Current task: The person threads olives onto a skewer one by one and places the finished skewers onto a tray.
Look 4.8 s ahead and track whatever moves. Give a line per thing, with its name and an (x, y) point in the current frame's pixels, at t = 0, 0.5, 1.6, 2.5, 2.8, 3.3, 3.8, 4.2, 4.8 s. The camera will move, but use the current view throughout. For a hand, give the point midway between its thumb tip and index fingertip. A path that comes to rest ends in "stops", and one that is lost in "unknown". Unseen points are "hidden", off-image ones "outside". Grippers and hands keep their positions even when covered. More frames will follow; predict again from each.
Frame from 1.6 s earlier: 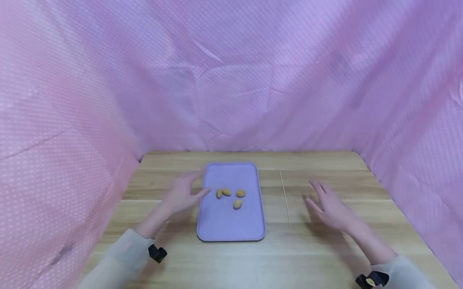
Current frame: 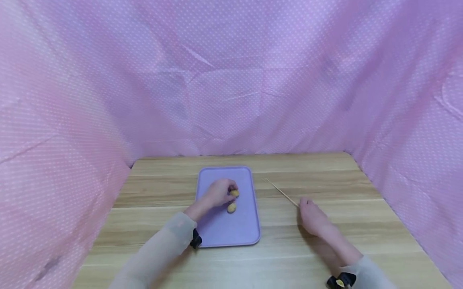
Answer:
thin wooden skewer: (289, 197) (293, 179) (265, 175) (259, 179) (257, 180) (254, 182) (251, 185) (247, 185) (243, 186)
yellow olive: (234, 193) (217, 165) (221, 169) (222, 174) (224, 177) (224, 180) (227, 184) stops
left hand: (235, 196) (218, 167) (220, 171) (222, 177) (223, 180) (224, 183) (226, 188) stops
right hand: (303, 211) (312, 190) (291, 182) (284, 186) (283, 187) (280, 189) (276, 191) (273, 191) (269, 193)

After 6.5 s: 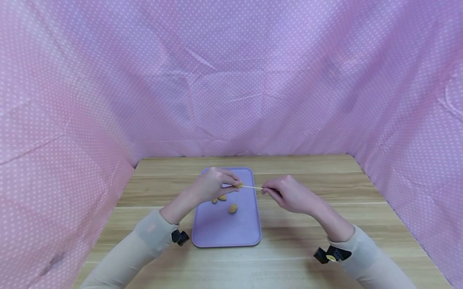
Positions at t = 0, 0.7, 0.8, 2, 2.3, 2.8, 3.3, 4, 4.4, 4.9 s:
thin wooden skewer: (238, 185) (235, 187) (235, 187) (232, 186) (231, 189) (231, 188) (232, 188) (264, 178) (266, 183) (269, 180)
yellow olive: (238, 185) (242, 187) (242, 187) (246, 187) (247, 190) (249, 189) (251, 190) (280, 181) (281, 186) (285, 184)
yellow olive: (233, 209) (233, 209) (233, 209) (233, 209) (233, 209) (233, 209) (233, 209) (233, 209) (231, 207) (226, 181)
left hand: (238, 190) (241, 191) (241, 191) (247, 191) (247, 193) (249, 194) (250, 194) (232, 206) (231, 211) (226, 182)
right hand: (262, 194) (259, 194) (259, 194) (256, 194) (256, 196) (255, 195) (256, 197) (284, 188) (288, 194) (293, 193)

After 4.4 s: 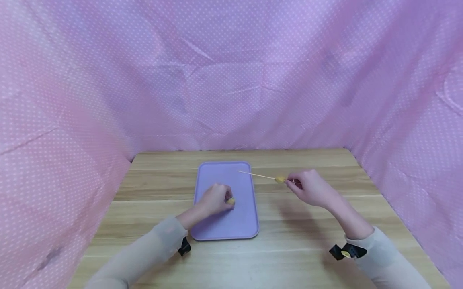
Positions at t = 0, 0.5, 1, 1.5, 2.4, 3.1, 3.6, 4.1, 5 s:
thin wooden skewer: (265, 177) (269, 174) (263, 175) (260, 178) (254, 179) (250, 180) (247, 181) (245, 183) (242, 186)
yellow olive: (281, 179) (285, 177) (280, 178) (277, 181) (272, 182) (268, 181) (265, 184) (263, 185) (260, 187)
yellow olive: (231, 201) (225, 176) (220, 169) (221, 172) (225, 176) (229, 176) (231, 180) (233, 182) (237, 185)
left hand: (230, 205) (225, 176) (221, 169) (222, 173) (225, 177) (228, 179) (230, 183) (233, 185) (236, 188)
right hand: (287, 187) (292, 186) (289, 187) (286, 188) (281, 189) (277, 189) (273, 190) (271, 191) (268, 194)

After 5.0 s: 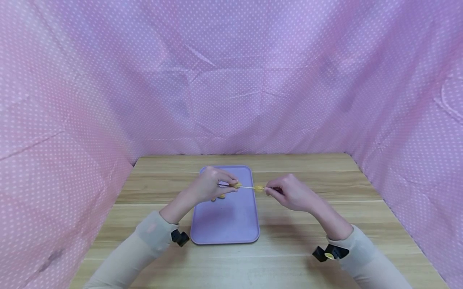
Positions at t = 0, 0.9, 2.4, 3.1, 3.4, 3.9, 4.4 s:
thin wooden skewer: (242, 187) (238, 186) (236, 186) (254, 183) (260, 183) (260, 187) (258, 183)
yellow olive: (259, 189) (255, 188) (254, 187) (271, 185) stops
yellow olive: (236, 185) (239, 185) (242, 186) (259, 181) (264, 182) (265, 185) (262, 182)
yellow olive: (221, 197) (221, 197) (221, 197) (221, 197) (221, 197) (222, 194) (223, 177)
left hand: (236, 189) (239, 189) (242, 189) (219, 181) (220, 192) (222, 197) (222, 180)
right hand: (267, 196) (263, 195) (260, 193) (280, 191) stops

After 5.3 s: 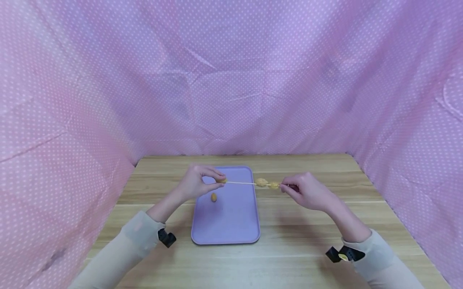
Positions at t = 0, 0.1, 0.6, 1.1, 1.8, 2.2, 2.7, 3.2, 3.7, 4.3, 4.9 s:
thin wooden skewer: (256, 184) (256, 185) (253, 185) (249, 184) (244, 182) (244, 182) (245, 180) (245, 182) (244, 183) (244, 184) (265, 180)
yellow olive: (273, 185) (273, 185) (271, 186) (268, 184) (263, 182) (263, 182) (264, 181) (263, 182) (262, 183) (262, 184) (282, 182)
yellow olive: (261, 182) (261, 183) (258, 183) (255, 181) (250, 180) (250, 180) (251, 178) (251, 180) (249, 181) (250, 182) (270, 178)
yellow olive: (222, 181) (222, 181) (224, 183) (225, 183) (226, 180) (227, 180) (229, 178) (232, 181) (234, 181) (237, 182) (259, 177)
left hand: (222, 185) (222, 185) (225, 186) (226, 187) (227, 184) (230, 182) (230, 181) (233, 184) (236, 185) (239, 184) (212, 193)
right hand: (282, 192) (282, 192) (279, 193) (276, 188) (270, 188) (269, 188) (272, 186) (270, 187) (268, 189) (268, 190) (290, 188)

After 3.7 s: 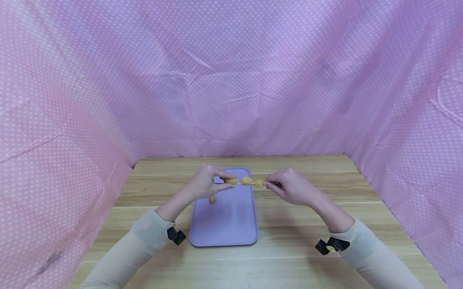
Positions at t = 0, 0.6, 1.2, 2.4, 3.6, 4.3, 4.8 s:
thin wooden skewer: (241, 183) (242, 183) (262, 180) (260, 181) (256, 182) (254, 183) (251, 185)
yellow olive: (259, 182) (259, 184) (279, 182) (277, 184) (274, 184) (272, 185) (269, 186)
yellow olive: (247, 181) (247, 182) (267, 178) (265, 180) (262, 181) (260, 182) (257, 183)
yellow olive: (231, 181) (234, 181) (256, 177) (253, 178) (250, 180) (248, 181) (245, 183)
yellow olive: (212, 199) (212, 199) (212, 199) (217, 176) (220, 179) (223, 182) (224, 184)
left hand: (233, 184) (236, 184) (210, 193) (216, 179) (219, 182) (222, 185) (223, 187)
right hand: (265, 188) (265, 189) (287, 188) (285, 191) (282, 191) (279, 191) (277, 193)

